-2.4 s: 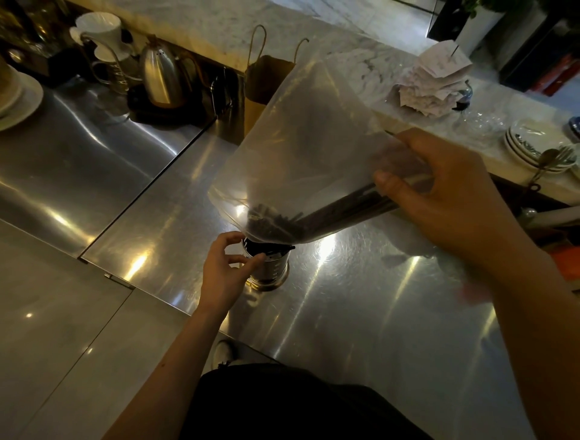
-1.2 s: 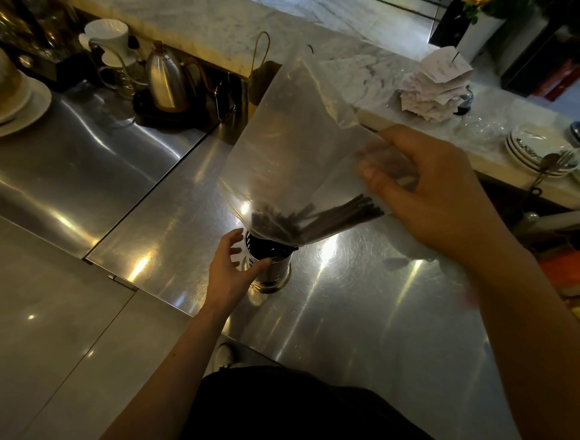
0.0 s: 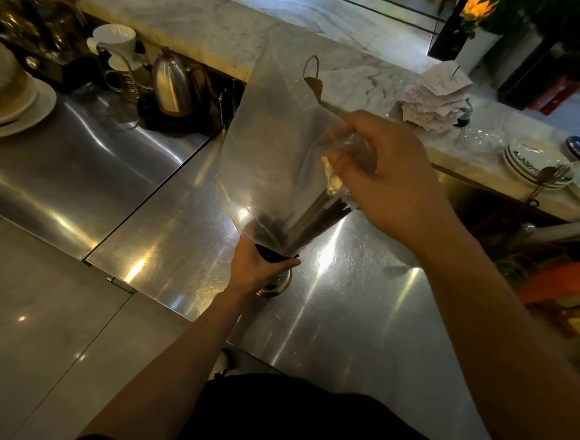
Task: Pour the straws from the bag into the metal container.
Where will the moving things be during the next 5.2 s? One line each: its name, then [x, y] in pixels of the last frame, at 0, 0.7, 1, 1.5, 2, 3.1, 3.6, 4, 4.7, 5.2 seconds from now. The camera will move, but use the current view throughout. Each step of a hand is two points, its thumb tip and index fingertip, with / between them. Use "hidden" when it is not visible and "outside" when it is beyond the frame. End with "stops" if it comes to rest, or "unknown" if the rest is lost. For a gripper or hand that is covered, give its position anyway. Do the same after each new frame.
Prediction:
clear plastic bag: [285, 154] [280, 139] [285, 146] [283, 137] [285, 129] [305, 128] [310, 130] [314, 125] [342, 123] [353, 132]
large bunch of black straws: [292, 234] [286, 230] [277, 237] [275, 237] [273, 238] [271, 244] [272, 243] [274, 240] [274, 238] [281, 241]
left hand: [303, 260]/[265, 221] [299, 250]/[263, 216] [299, 251]/[265, 215] [299, 247]/[265, 214] [298, 249]/[267, 216] [290, 247]/[258, 219] [287, 240]/[284, 232] [291, 244]/[285, 234] [296, 249]/[262, 218] [311, 270]/[271, 204]
right hand: [333, 146]/[326, 139] [336, 125]/[329, 118] [336, 133]/[328, 126] [339, 126]/[331, 117] [340, 120]/[331, 113] [370, 124]/[358, 115] [369, 122]/[360, 112] [374, 115]/[365, 106] [413, 111]/[406, 99] [423, 131]/[421, 117]

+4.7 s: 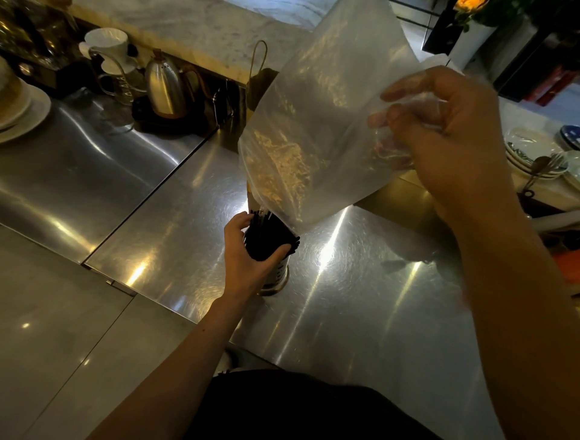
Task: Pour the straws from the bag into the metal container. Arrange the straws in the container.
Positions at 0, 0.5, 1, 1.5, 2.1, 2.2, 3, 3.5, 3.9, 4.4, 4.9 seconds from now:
clear plastic bag: [331, 118] [343, 127] [355, 129] [366, 141] [392, 193] [392, 205] [363, 265] [359, 269] [355, 245] stops
large bunch of black straws: [269, 236] [276, 238] [278, 237] [286, 237] [285, 227] [285, 228] [285, 227] [289, 231] [285, 235] [280, 238] [278, 235]
left hand: [291, 246]/[257, 216] [307, 266]/[265, 201] [308, 254]/[272, 202] [310, 244]/[275, 209] [308, 236]/[272, 205] [307, 235]/[272, 203] [306, 235]/[271, 204] [310, 241]/[275, 209] [292, 251]/[277, 214] [272, 225]/[276, 212] [269, 218]/[272, 209]
right hand: [397, 104]/[390, 92] [409, 123]/[405, 109] [419, 130]/[415, 115] [435, 152]/[437, 136] [430, 241]/[436, 233] [425, 254]/[431, 246] [385, 304]/[386, 297] [361, 307]/[375, 321] [347, 279]/[370, 268] [298, 238]/[303, 231] [304, 230]/[307, 225]

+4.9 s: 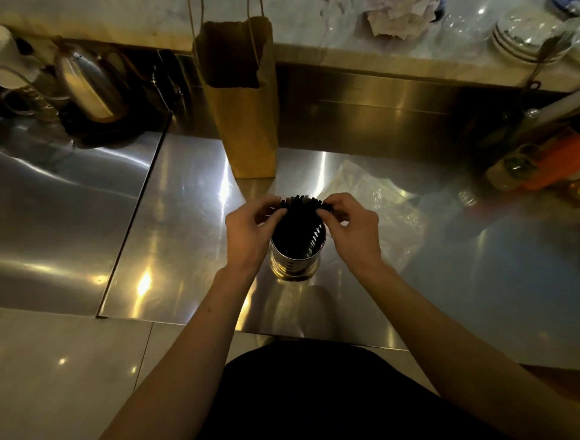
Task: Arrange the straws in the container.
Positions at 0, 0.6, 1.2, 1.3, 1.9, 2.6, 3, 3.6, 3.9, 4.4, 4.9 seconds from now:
pair of black straws: hidden hidden hidden hidden [314, 195] [337, 179] [358, 183] [291, 184] [284, 178] [282, 217] hidden
left hand: [281, 210]/[280, 199] [280, 218]/[281, 208] [285, 211]/[283, 199] [293, 206]/[289, 191] [312, 196]/[318, 183] [308, 196]/[309, 183] [297, 199]/[292, 183] [284, 157]/[292, 156] [297, 153]/[310, 182] [303, 220]/[297, 229] [302, 221]/[300, 213]
right hand: [322, 209]/[324, 203] [329, 211]/[325, 205] [334, 202]/[331, 197] [336, 196]/[334, 190] [326, 182]/[324, 168] [367, 153]/[373, 141] [414, 176]/[422, 171] [343, 206]/[341, 201] [343, 201]/[340, 197] [321, 225]/[325, 212] [329, 216]/[326, 208]

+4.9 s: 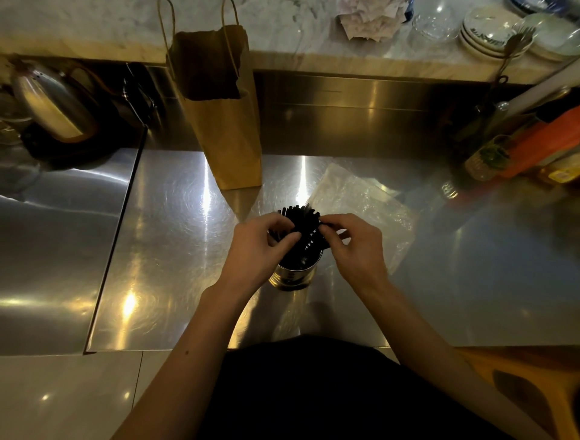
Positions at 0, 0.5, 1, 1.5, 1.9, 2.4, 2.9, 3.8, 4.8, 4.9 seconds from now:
large bunch of black straws: [300, 236] [307, 243] [310, 244] [310, 244] [301, 240] [301, 240] [301, 240] [305, 234] [307, 240] [307, 241]
pair of black straws: hidden hidden hidden [322, 217] [365, 186] [319, 189] [285, 181] hidden hidden hidden
left hand: [298, 231]/[296, 224] [319, 218]/[320, 206] [317, 213]/[322, 206] [320, 217]/[322, 205] [305, 218]/[308, 204] [259, 177]/[256, 164] [281, 179]/[281, 166] [295, 231]/[290, 210] [312, 213]/[321, 211] [310, 212]/[319, 208]
right hand: [325, 224]/[321, 216] [328, 205]/[331, 196] [324, 208]/[323, 197] [331, 203]/[327, 194] [422, 160]/[428, 151] [366, 205]/[370, 199] [336, 222]/[335, 217] [327, 221]/[320, 214] [324, 204]/[318, 197] [325, 206]/[320, 196]

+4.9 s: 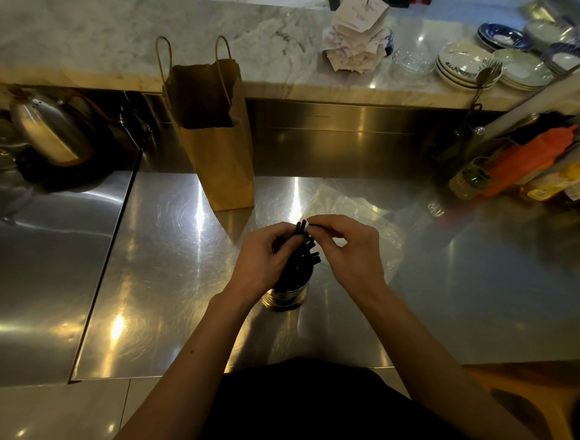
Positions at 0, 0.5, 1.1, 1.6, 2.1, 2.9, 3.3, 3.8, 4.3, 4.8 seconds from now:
large bunch of black straws: [297, 263] [295, 261] [294, 261] [286, 259] [286, 259] [292, 259] [290, 262] [285, 260] [294, 265] [295, 264]
pair of black straws: hidden [295, 228] [285, 233] [252, 200] [324, 211] [298, 237] hidden hidden hidden hidden
left hand: [301, 234]/[309, 230] [297, 233]/[298, 208] [288, 229]/[289, 211] [231, 182]/[217, 165] [266, 229]/[259, 223] [287, 229]/[290, 218] [297, 229]/[301, 200] [274, 232]/[276, 216] [299, 238]/[305, 227] [292, 238]/[297, 233]
right hand: [314, 228]/[310, 219] [319, 227]/[315, 219] [319, 230]/[315, 221] [313, 238]/[306, 225] [328, 194]/[320, 192] [327, 220]/[323, 208] [298, 221]/[311, 200] [303, 223]/[304, 200] [308, 241]/[306, 243] [313, 236]/[307, 233]

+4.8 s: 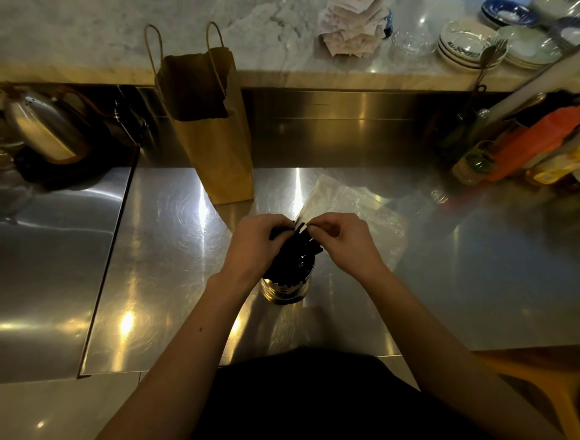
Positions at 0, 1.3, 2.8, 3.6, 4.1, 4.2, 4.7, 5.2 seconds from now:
small bundle of black straws: hidden [318, 213] [294, 212] [311, 211] [307, 210] [311, 209] [312, 206] [313, 196]
left hand: [291, 229]/[297, 224] [309, 224]/[314, 217] [287, 228]/[290, 222] [307, 227]/[309, 214] [304, 226]/[311, 211] [305, 227]/[312, 212] [299, 225]/[308, 210] [269, 194]/[277, 194]
right hand: [312, 226]/[307, 223] [340, 192]/[345, 175] [326, 210]/[324, 198] [329, 179]/[324, 172] [313, 181]/[310, 174] [306, 186]/[305, 194] [317, 180]/[312, 187] [357, 186]/[351, 190]

